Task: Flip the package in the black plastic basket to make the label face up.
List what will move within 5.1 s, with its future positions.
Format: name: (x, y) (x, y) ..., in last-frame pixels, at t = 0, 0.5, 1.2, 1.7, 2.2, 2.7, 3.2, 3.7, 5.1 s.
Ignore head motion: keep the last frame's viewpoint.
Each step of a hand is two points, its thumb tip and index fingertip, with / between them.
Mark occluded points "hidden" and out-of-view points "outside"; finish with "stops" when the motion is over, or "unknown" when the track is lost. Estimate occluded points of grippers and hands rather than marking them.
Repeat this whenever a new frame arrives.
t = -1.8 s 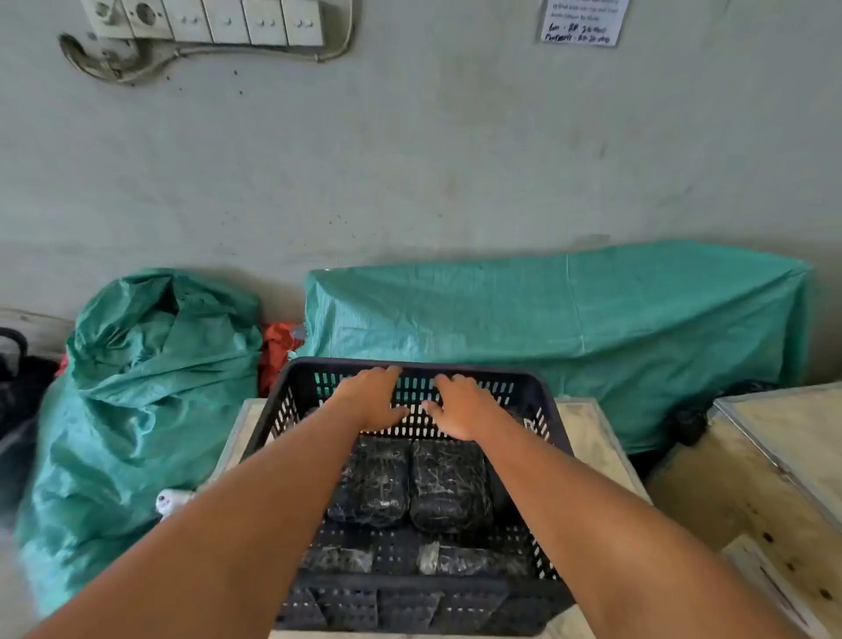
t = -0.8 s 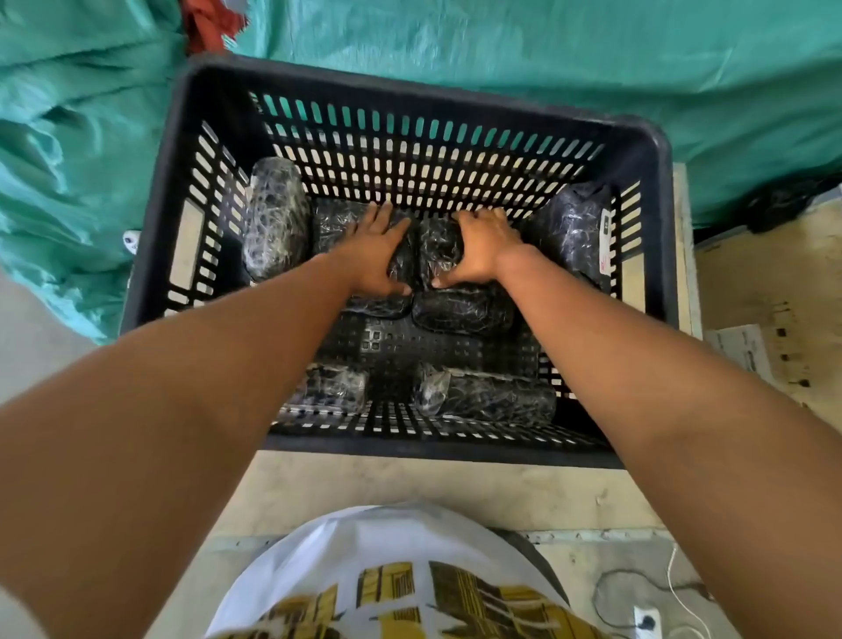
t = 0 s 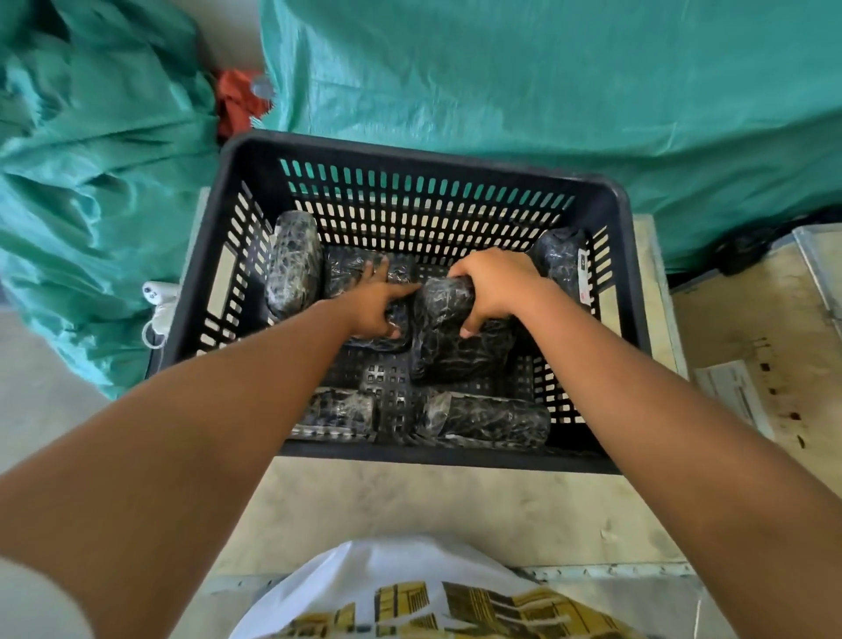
black plastic-wrapped package with white label: (462, 327) (458, 278) (467, 233) (472, 266) (462, 294) (469, 294) (469, 298) (478, 348) (478, 348)
dark gray mailer package with red-printed label: (562, 264) (562, 264) (562, 264) (562, 264) (562, 264) (562, 264) (562, 264) (562, 264) (553, 233)
left hand: (394, 335)/(417, 278) (426, 273)/(445, 216) (422, 250)/(436, 193) (443, 278)/(438, 209) (449, 319)/(439, 243) (450, 326)/(437, 258) (446, 332)/(436, 274) (440, 334)/(440, 272) (535, 304)/(546, 204)
right hand: (454, 338)/(446, 278) (487, 258)/(478, 207) (539, 234)/(574, 132) (485, 277)/(523, 197) (447, 331)/(485, 242) (456, 333)/(493, 252) (465, 344)/(485, 275) (490, 287)/(499, 238) (592, 198)/(608, 174)

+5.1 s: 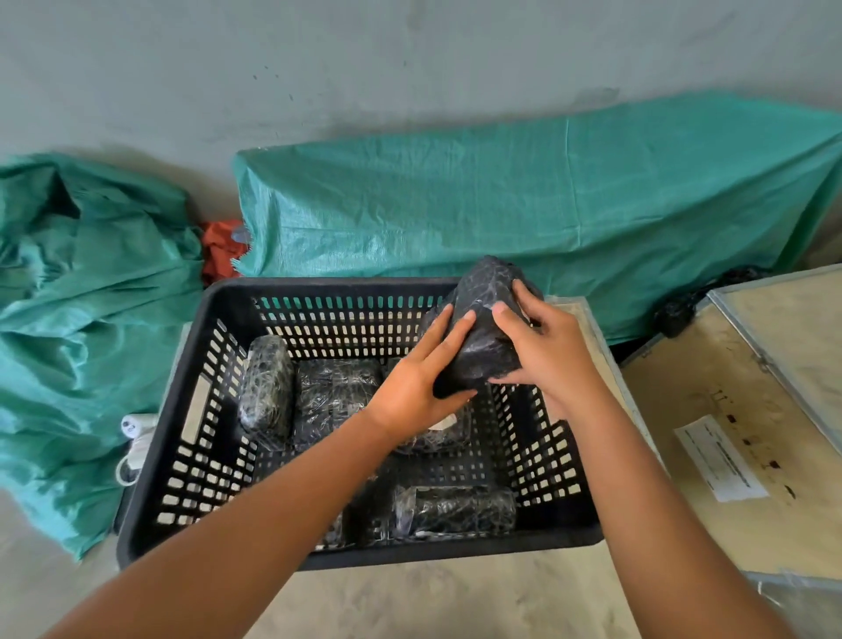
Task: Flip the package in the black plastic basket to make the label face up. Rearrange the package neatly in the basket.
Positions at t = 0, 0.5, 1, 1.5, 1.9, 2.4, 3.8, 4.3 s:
dark gray mailer package with red-printed label: (479, 329) (407, 325) (431, 349) (426, 384) (425, 388) (423, 387) (426, 445) (426, 445)
black bubble-wrapped package with marked white label: (455, 513) (455, 513) (455, 513) (455, 513) (455, 513) (455, 513) (439, 451) (446, 368)
left hand: (476, 391)/(464, 310) (387, 340)/(334, 257) (426, 376)/(407, 300) (416, 414)/(412, 342) (408, 416)/(410, 348) (417, 410)/(406, 346) (414, 442)/(434, 402) (388, 327)/(385, 263)
right hand: (497, 301)/(511, 280) (449, 346)/(466, 278) (454, 358)/(468, 295) (433, 401)/(456, 340) (433, 409)/(452, 347) (440, 397)/(455, 342) (489, 437)/(482, 393) (476, 405)/(481, 325)

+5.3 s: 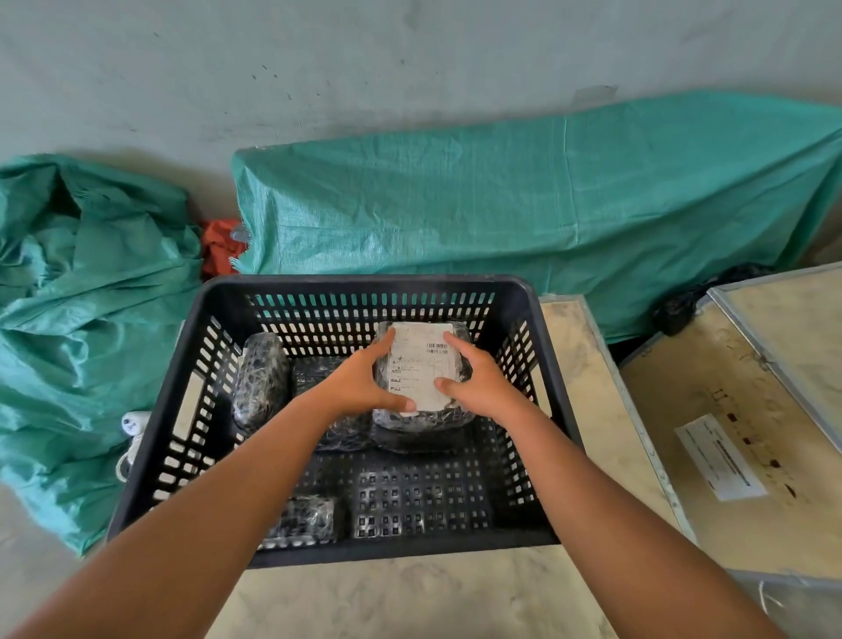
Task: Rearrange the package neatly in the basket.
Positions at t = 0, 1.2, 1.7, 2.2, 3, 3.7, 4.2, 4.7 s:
black plastic-wrapped package with white label: (329, 398) (329, 398) (329, 398) (319, 392) (297, 364) (301, 371) (291, 375) (301, 393)
black bubble-wrapped package with white label: (261, 382) (261, 382) (261, 382) (242, 387) (202, 386) (183, 377) stops
left hand: (413, 414)/(390, 332) (286, 353)/(279, 315) (224, 387)/(192, 320) (201, 393)/(191, 319) (213, 372)/(194, 305) (307, 361)/(311, 300) (305, 366)/(307, 316) (289, 425)/(296, 380)
right hand: (437, 383)/(444, 331) (376, 357)/(384, 308) (306, 446)/(303, 393) (317, 442)/(300, 382) (308, 356)/(306, 316) (328, 332)/(328, 313) (311, 370)/(329, 313) (334, 375)/(341, 364)

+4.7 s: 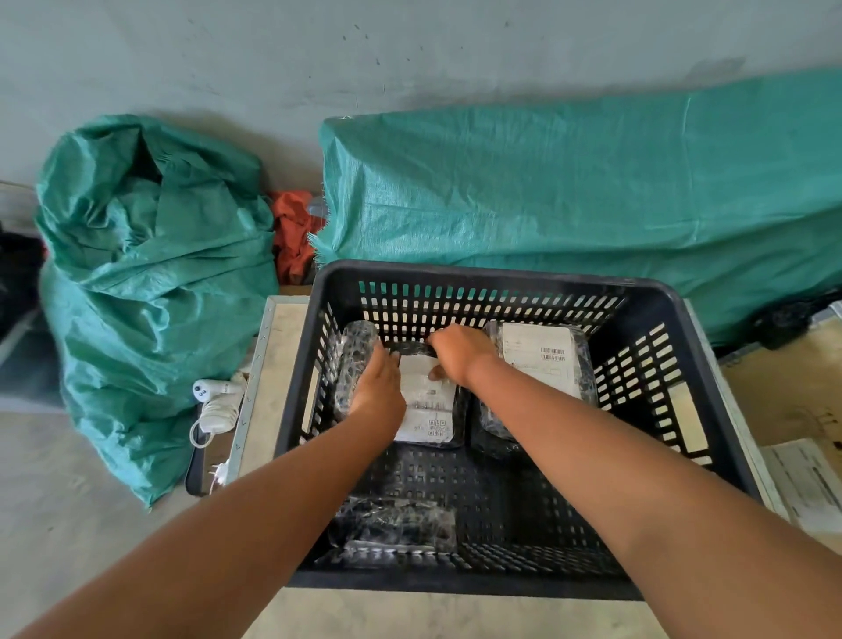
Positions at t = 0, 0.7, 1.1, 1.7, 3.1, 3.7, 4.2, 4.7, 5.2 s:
black plastic-wrapped package with white label: (425, 397) (428, 395) (438, 481) stops
black bubble-wrapped package with white label: (353, 368) (353, 368) (353, 368) (364, 422) (478, 369) (440, 363) (421, 383) (425, 393) (428, 389)
left hand: (386, 419)/(391, 372) (401, 420)/(401, 370) (386, 375)/(378, 319) (317, 394)/(308, 308) (445, 391)/(412, 272) (431, 386)/(387, 292) (413, 408)/(381, 325) (417, 425)/(382, 347) (416, 419)/(389, 335)
right hand: (436, 372)/(442, 360) (454, 377)/(448, 387) (418, 373)/(412, 347) (354, 401)/(357, 364) (527, 292)/(504, 270) (447, 410)/(462, 308) (428, 423)/(442, 335) (436, 418)/(448, 346) (437, 410)/(450, 350)

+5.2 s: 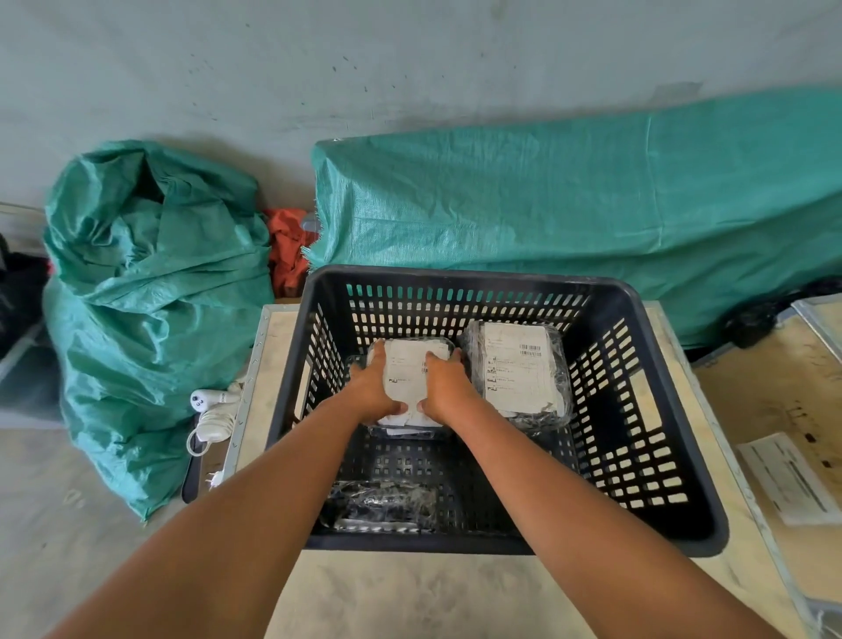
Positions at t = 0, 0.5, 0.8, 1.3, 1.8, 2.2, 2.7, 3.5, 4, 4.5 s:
black bubble-wrapped package with white label: (412, 382) (410, 428) stops
black bubble-wrapped package with white label: (379, 507) (379, 507) (379, 507) (381, 496) (412, 458) (412, 378) (434, 339) (410, 368) stops
left hand: (402, 412)/(376, 335) (334, 405)/(340, 369) (315, 463)/(308, 398) (347, 495)/(375, 439) (379, 443)/(405, 420) (358, 305)/(382, 289) (398, 393)/(378, 283) (393, 406)/(373, 332) (404, 418)/(378, 332) (417, 391)/(378, 316)
right hand: (421, 402)/(433, 347) (410, 426)/(400, 393) (399, 523)/(369, 476) (410, 509)/(381, 463) (451, 449)/(433, 410) (470, 396)/(457, 338) (472, 357)/(476, 280) (424, 379)/(441, 330) (426, 382)/(445, 331) (437, 369)/(448, 336)

